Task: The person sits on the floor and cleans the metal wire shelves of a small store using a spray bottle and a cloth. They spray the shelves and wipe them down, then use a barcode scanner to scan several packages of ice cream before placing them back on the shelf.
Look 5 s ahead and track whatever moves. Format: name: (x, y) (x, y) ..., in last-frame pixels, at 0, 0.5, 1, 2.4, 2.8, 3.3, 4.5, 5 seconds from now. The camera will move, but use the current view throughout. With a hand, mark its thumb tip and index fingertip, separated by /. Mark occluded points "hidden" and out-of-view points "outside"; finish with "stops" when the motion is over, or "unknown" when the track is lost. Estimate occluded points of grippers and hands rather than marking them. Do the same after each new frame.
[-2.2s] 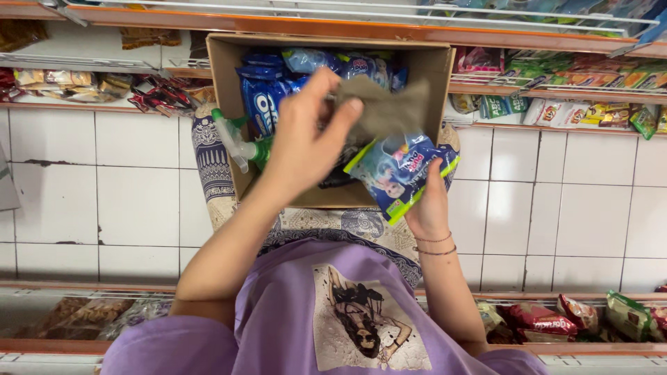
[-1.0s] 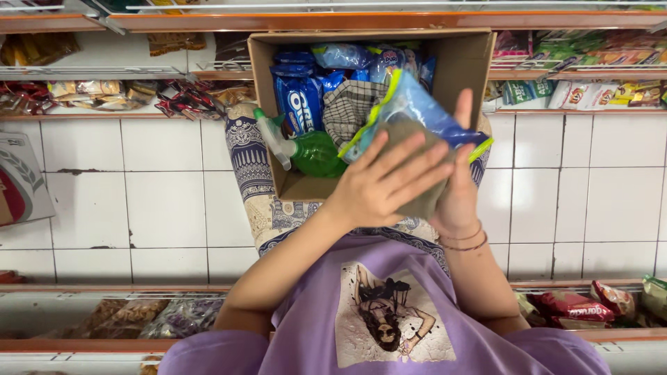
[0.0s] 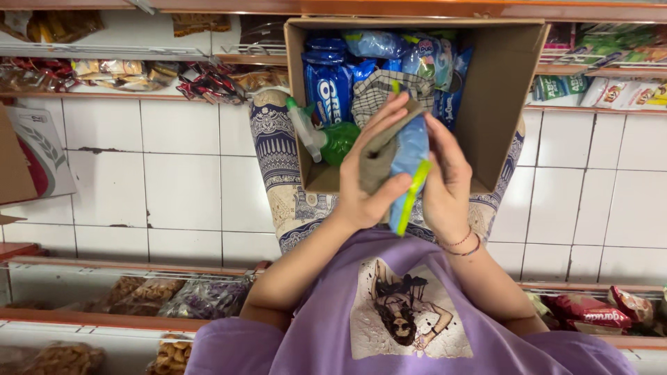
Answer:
blue Frozen snack pouch: (411, 167) (428, 124) (528, 138) hidden (466, 187) (475, 147) (485, 143) (503, 119)
olive-green cloth: (381, 154) (439, 176) (382, 119) (340, 101) stops
plaid cloth: (384, 94) (384, 94) (384, 94) (489, 166) (449, 143) (374, 131) (437, 117) (421, 137)
left hand: (408, 177)/(402, 113) (441, 222)/(462, 181) (371, 144)/(379, 107) (485, 221)/(497, 182) (444, 197)/(444, 155) (375, 159)/(370, 137) (439, 166)/(447, 128) (425, 185)/(430, 159)
right hand: (426, 156)/(430, 116) (492, 141)/(456, 102) (584, 146)/(550, 111) (501, 178)/(470, 149) (484, 173)/(453, 143) (525, 165)/(489, 122) (495, 154)/(477, 128) (545, 137)/(508, 104)

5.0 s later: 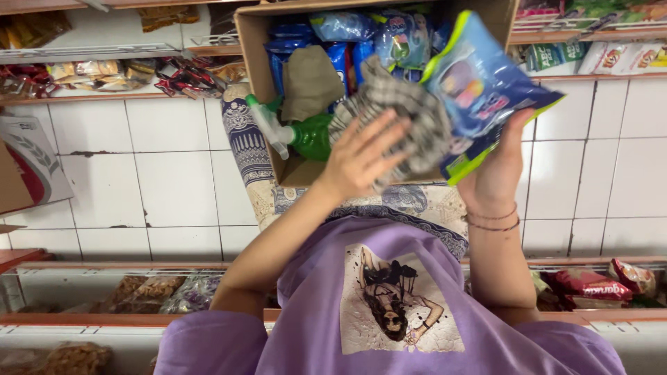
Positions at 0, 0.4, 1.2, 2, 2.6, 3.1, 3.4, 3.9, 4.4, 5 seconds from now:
blue Frozen snack pouch: (485, 96) (519, 113) (513, 135) (494, 150) (512, 137) (548, 126) (554, 119) (585, 99) (660, 55) outside
plaid cloth: (394, 123) (338, 83) (365, 88) stops
black barcode scanner: (401, 143) (401, 143) (404, 106) (450, 227) (421, 178) (452, 194) (481, 190) (598, 198) (620, 95) (614, 67)
left hand: (407, 172)/(409, 145) (374, 125)/(390, 88) (387, 137)/(390, 113) (419, 264)/(446, 177) (419, 212)/(407, 152) (429, 218)/(429, 183) (453, 213)/(459, 174) (525, 232)/(570, 150) (567, 153)/(572, 85) (571, 126)/(580, 81)
right hand: (529, 113)/(489, 79) (570, 127)/(540, 91) (516, 187)/(512, 121) (511, 172)/(476, 136) (507, 158)/(505, 131) (540, 149)/(541, 128) (532, 151)/(541, 131) (524, 141)/(533, 113) (564, 119)/(552, 101) outside

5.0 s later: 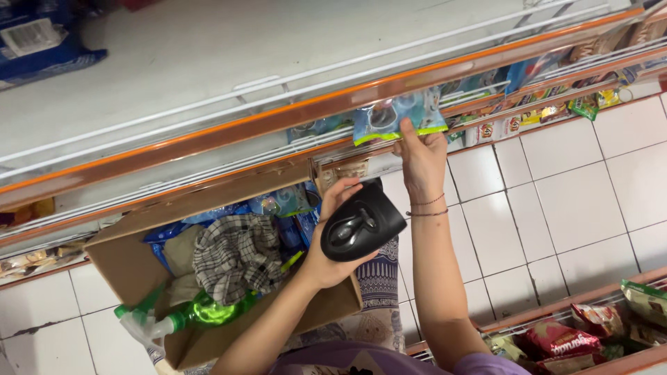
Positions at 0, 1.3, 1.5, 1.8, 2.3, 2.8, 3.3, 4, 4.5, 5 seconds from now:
blue Frozen snack pouch: (398, 115) (352, 92) stops
blue Frozen snack pouch: (217, 213) (217, 213) (217, 213) (217, 213) (215, 195) (273, 263) (286, 248) (274, 275) (284, 264) (275, 201)
black barcode scanner: (362, 222) (263, 268) (228, 282) (219, 287) (194, 301) (201, 311) (235, 331) (198, 309) (212, 284) (223, 251)
left hand: (382, 251)/(373, 212) (285, 288)/(284, 278) (253, 298)/(250, 292) (241, 302)/(238, 297) (215, 317)/(212, 295) (225, 338)/(191, 283) (255, 353)/(233, 321) (226, 347)/(223, 296) (243, 319)/(235, 283) (253, 279)/(219, 235)
right hand: (405, 119)/(402, 121) (344, 201)/(353, 185) (270, 235)/(266, 223) (223, 211)/(206, 186) (236, 202)/(231, 188) (281, 278)/(279, 242) (285, 280)/(296, 242) (286, 294)/(280, 269) (326, 262)/(346, 233) (311, 212)/(316, 172)

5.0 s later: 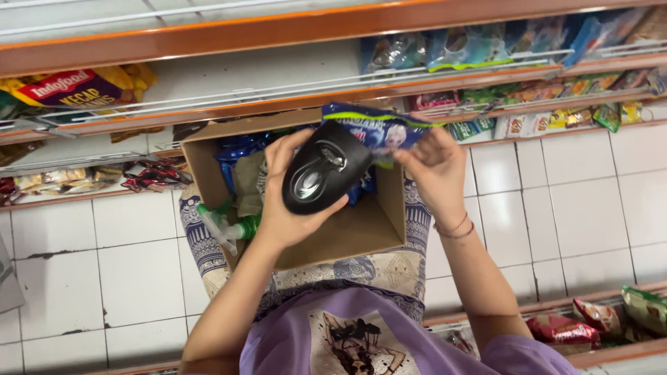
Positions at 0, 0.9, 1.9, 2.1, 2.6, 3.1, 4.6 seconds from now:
blue Frozen snack pouch: (377, 132) (338, 66) (323, 58) stops
blue Frozen snack pouch: (324, 135) (324, 135) (324, 135) (324, 135) (324, 119) (332, 130) (368, 174)
black barcode scanner: (325, 168) (319, 111) (290, 162) (285, 198) (290, 211) (280, 210) (338, 244)
left hand: (346, 199)/(325, 151) (335, 143)/(322, 107) (313, 185)/(309, 170) (305, 218)/(303, 211) (307, 228)/(305, 225) (299, 227)/(297, 224) (344, 268)/(331, 233)
right hand: (397, 154)/(412, 116) (377, 69)/(396, 51) (385, 104)/(393, 97) (358, 160)/(360, 145) (316, 129)/(331, 130) (347, 127)/(352, 130) (370, 200)/(407, 167)

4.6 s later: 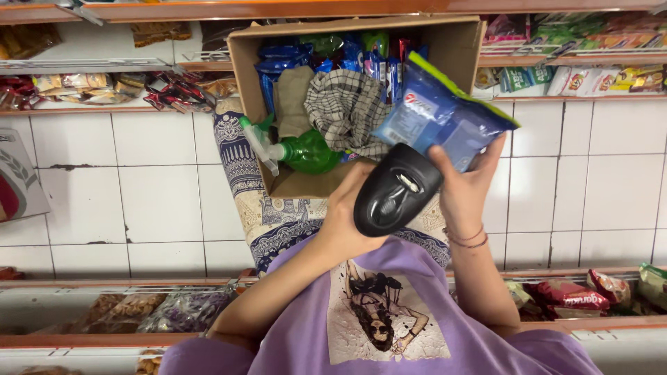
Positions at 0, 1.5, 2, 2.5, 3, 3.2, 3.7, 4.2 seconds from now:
blue Frozen snack pouch: (443, 117) outside outside outside outside outside hidden hidden
black barcode scanner: (397, 191) (316, 59) (325, 40) (332, 27) (312, 28) (264, 78) (239, 168) (253, 181)
green spray bottle: (298, 152) (298, 152) (298, 152) (298, 152) (298, 152) (298, 152) (298, 152) (267, 135)
left hand: (399, 216)/(393, 178) (337, 100)/(319, 58) (333, 81)/(326, 38) (336, 70)/(332, 34) (328, 68)/(301, 6) (295, 111)/(287, 78) (264, 187)/(262, 172) (273, 208)/(262, 170)
right hand: (432, 149)/(481, 116) (382, 31)/(402, 4) (374, 8)/outside outside (378, 1)/outside (382, 8)/outside (291, 192)/(282, 143) (303, 170)/(290, 148)

